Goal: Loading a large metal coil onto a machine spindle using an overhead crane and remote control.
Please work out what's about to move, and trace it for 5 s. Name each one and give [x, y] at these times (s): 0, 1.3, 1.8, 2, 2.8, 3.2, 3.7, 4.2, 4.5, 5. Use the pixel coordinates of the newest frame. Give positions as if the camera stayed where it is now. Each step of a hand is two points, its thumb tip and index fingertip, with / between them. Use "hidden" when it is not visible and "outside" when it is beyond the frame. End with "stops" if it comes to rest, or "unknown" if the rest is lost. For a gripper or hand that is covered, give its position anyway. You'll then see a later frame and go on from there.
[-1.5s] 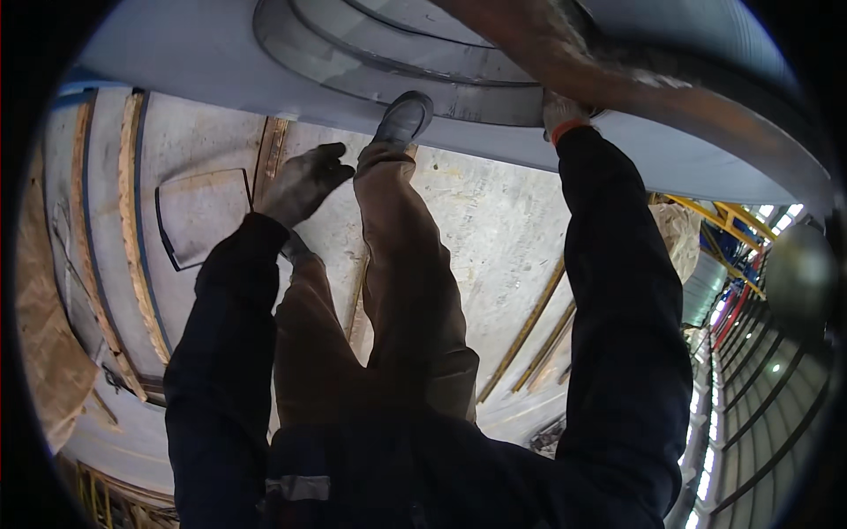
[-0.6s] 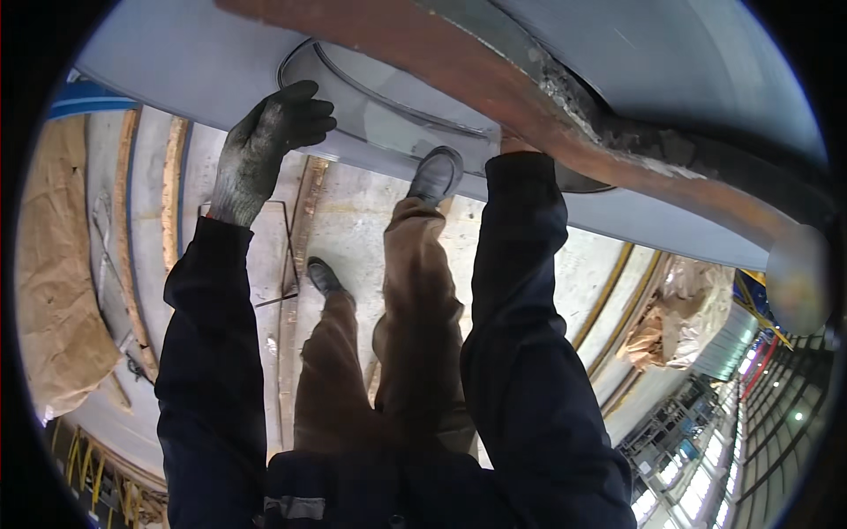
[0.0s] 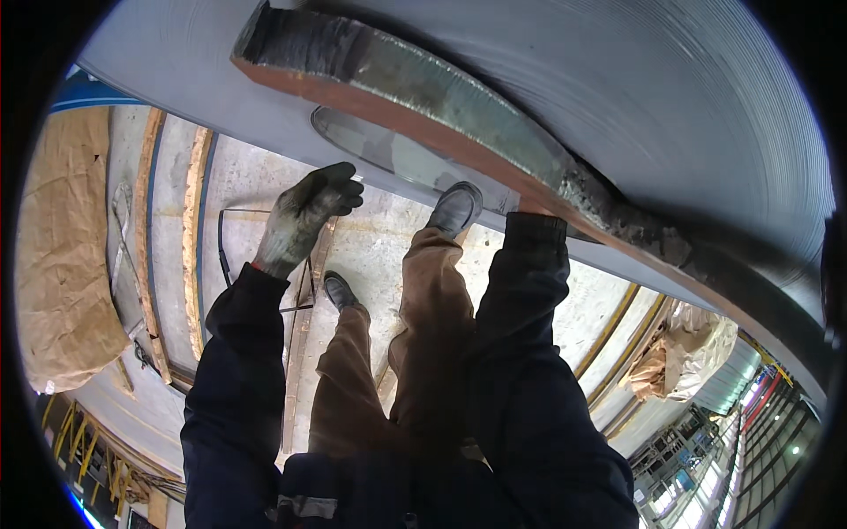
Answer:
yellow crane remote control: hidden hidden hidden hidden hidden outside [280, 476] [283, 436] [282, 433] [296, 442]
rusty steel C-hook with handle: [635, 245] hidden [801, 244] [801, 244] [801, 244] [801, 244] [814, 255] [768, 354] [720, 481] [680, 521]
right hand: [560, 131]/[541, 116] [798, 411]/[804, 364] [722, 466]/[736, 423] unknown

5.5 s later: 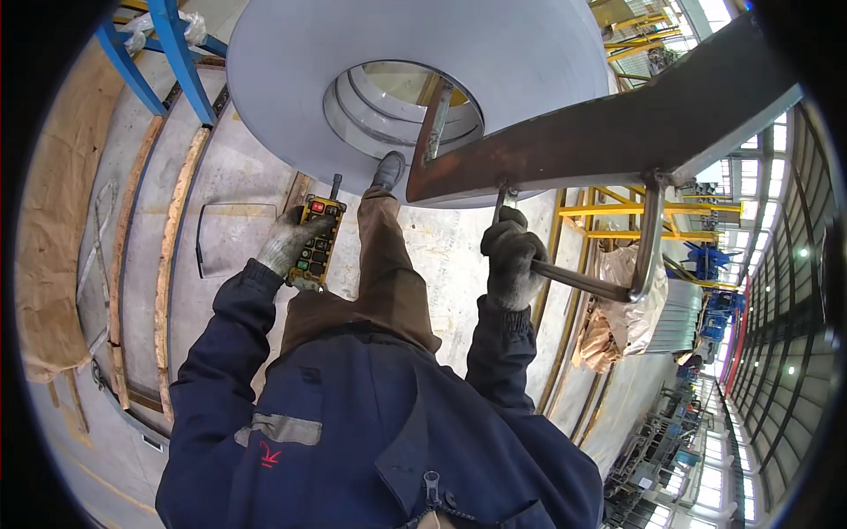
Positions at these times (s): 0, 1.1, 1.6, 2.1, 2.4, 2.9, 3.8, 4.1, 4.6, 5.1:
yellow crane remote control: [315, 242] [303, 351] [309, 310] [321, 291] [302, 286] [295, 235] [334, 195] [332, 194] [336, 191] [340, 197]
rusty steel C-hook with handle: [582, 145] [532, 96] [543, 115] [521, 105] [490, 113] [458, 125] [461, 148] [471, 144] [463, 147] [499, 147]
left hand: [325, 218]/[324, 215] [303, 331]/[299, 318] [313, 292]/[310, 282] [325, 273]/[323, 268] [303, 269]/[304, 263] [294, 220]/[299, 212] [331, 181]/[337, 177] [328, 179]/[335, 176] [338, 178]/[338, 171] [341, 176]/[340, 179]
right hand: [513, 238]/[505, 251] [485, 158]/[484, 151] [542, 172]/[518, 189] [537, 162]/[517, 182] [532, 155]/[511, 183] [515, 156]/[509, 186] [557, 182]/[550, 223] [576, 179]/[568, 218] [560, 191]/[551, 222] [592, 169]/[587, 189]

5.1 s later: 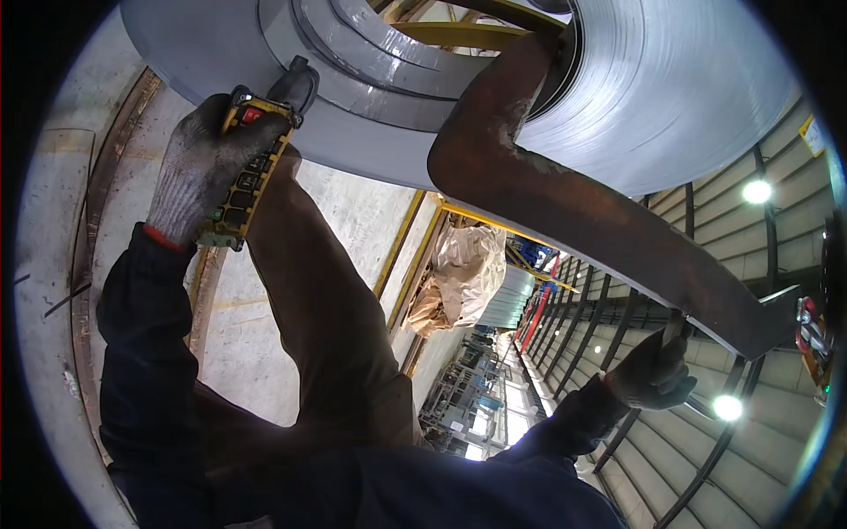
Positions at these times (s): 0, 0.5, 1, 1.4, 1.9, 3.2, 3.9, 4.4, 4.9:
yellow crane remote control: [246, 169] [257, 177] [210, 410] hidden hidden outside hidden hidden hidden
rusty steel C-hook with handle: [602, 227] [632, 233] [764, 259] [795, 249] [760, 200] [741, 243] [735, 220] [740, 214] [745, 209]
large grey steel coil: [615, 73] [615, 73] [615, 73] [615, 73] [615, 73] [615, 73] [615, 73] [635, 54] [653, 37]
left hand: [272, 118]/[253, 118] [286, 118]/[266, 115] [299, 240]/[220, 253] unknown
right hand: [679, 325]/[671, 344] [746, 350]/[747, 332] [794, 353]/[772, 366] [795, 288]/[778, 303] [767, 228]/[754, 243] [748, 253]/[740, 247] [759, 241]/[755, 232] unknown

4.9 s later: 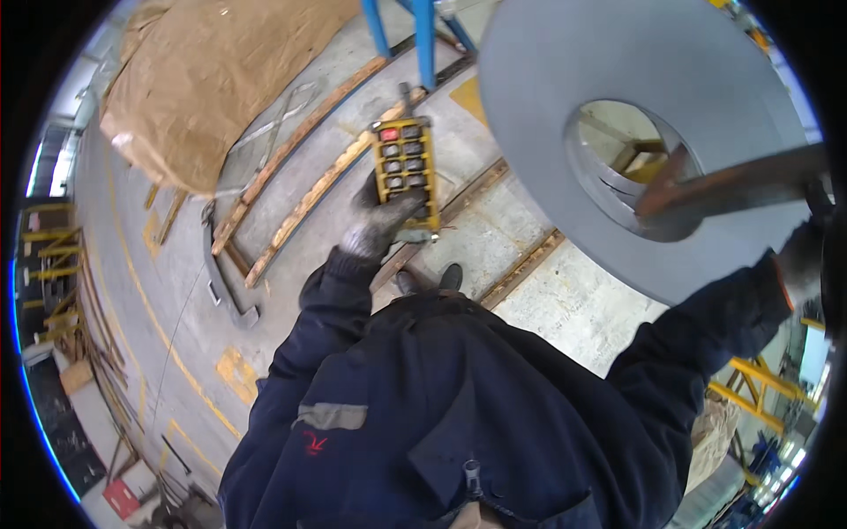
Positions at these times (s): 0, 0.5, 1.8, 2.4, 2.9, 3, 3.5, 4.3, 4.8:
yellow crane remote control: [405, 176] [390, 212] [363, 253] [307, 272] [249, 305] [245, 306] [236, 256] [313, 170] [320, 218]
rusty steel C-hook with handle: [736, 184] [738, 174] [680, 323] [591, 444] outside outside outside outside outside
large grey steel coil: [650, 93] [666, 91] [663, 151] [599, 212] [532, 286] [513, 304] [410, 396] [458, 333] [371, 437]
left hand: [413, 196]/[408, 170] [402, 230]/[395, 212] [361, 268]/[369, 251] [309, 286]/[312, 269] [254, 316]/[255, 299] [249, 317]/[251, 299] [235, 264]/[240, 252] [307, 180]/[314, 174] [314, 226]/[324, 219]

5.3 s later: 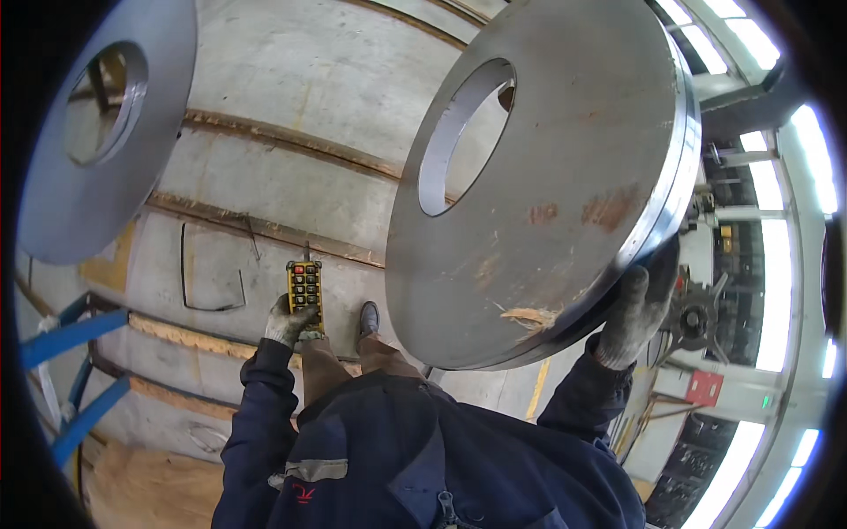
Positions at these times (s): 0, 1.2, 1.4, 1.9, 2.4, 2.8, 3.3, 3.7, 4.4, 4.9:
yellow crane remote control: [306, 299] [344, 230] [376, 229] [391, 211] [428, 144] [439, 134] [478, 157] [494, 178] [497, 182] [489, 194]
rusty steel C-hook with handle: [748, 112] [712, 234] [718, 244] [610, 187] [593, 170] [597, 183] [610, 199] [618, 225] [630, 247] [646, 263]
large grey steel coil: [543, 165] [620, 240] [636, 249] [615, 231] [617, 193] [615, 215] [624, 226] [631, 243] [649, 249] [672, 248]
left hand: [312, 308]/[307, 295] [344, 243]/[342, 230] [376, 242]/[372, 227] [393, 223]/[389, 210] [427, 148]/[427, 146] [440, 137]/[437, 136] [479, 161]/[476, 158] [496, 180]/[492, 179] [498, 181]/[495, 180] [490, 194]/[487, 192]
right hand: [641, 270]/[675, 236] [615, 296]/[651, 288] [659, 245]/[692, 233] [681, 193]/[704, 181] [682, 212]/[698, 209] [684, 223]/[696, 227] [691, 237]/[699, 238] [694, 242]/[698, 242] [692, 235]/[703, 252] [696, 238]/[713, 258]

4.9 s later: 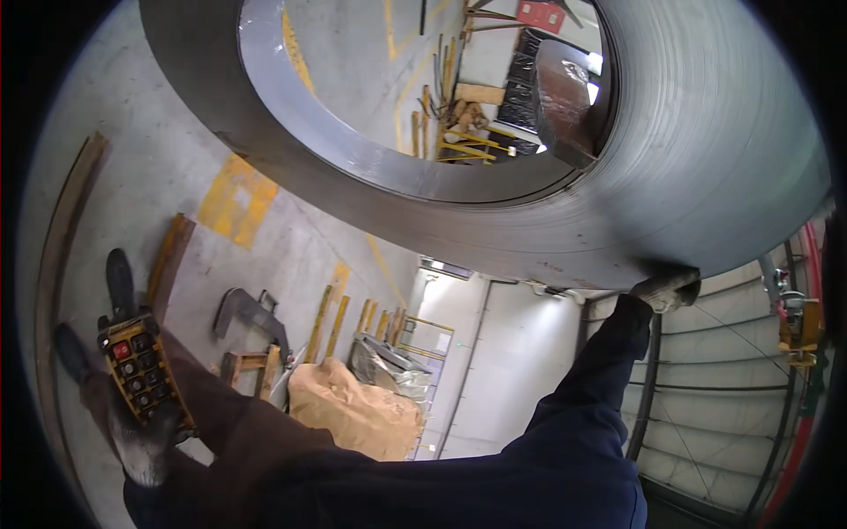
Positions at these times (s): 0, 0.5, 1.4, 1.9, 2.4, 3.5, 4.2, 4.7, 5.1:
yellow crane remote control: [146, 378] [146, 361] [179, 428] [255, 519] outside [354, 194] [458, 113] [472, 109] [478, 131]
rusty steel C-hook with handle: [565, 103] [583, 116] [562, 114] [624, 177] [508, 93] [721, 173] [707, 170] [699, 122] [694, 99]
large grey steel coil: [642, 119] [669, 116] [623, 115] [673, 128] [567, 48] [659, 176] [651, 176] [629, 121] [621, 77]
left hand: [165, 409]/[129, 360] [161, 387]/[120, 349] [214, 453]/[165, 409] outside/[232, 493] outside [374, 257]/[319, 187] [465, 157]/[426, 108] [480, 156]/[441, 102] [492, 181]/[442, 129]
right hand: [700, 267]/[694, 279] [703, 275]/[700, 288] [705, 277]/[705, 291] [599, 258]/[631, 246] [226, 117]/[310, 1] [654, 182]/[663, 185] [681, 161]/[684, 162] [610, 171]/[619, 153] [604, 171]/[619, 159]

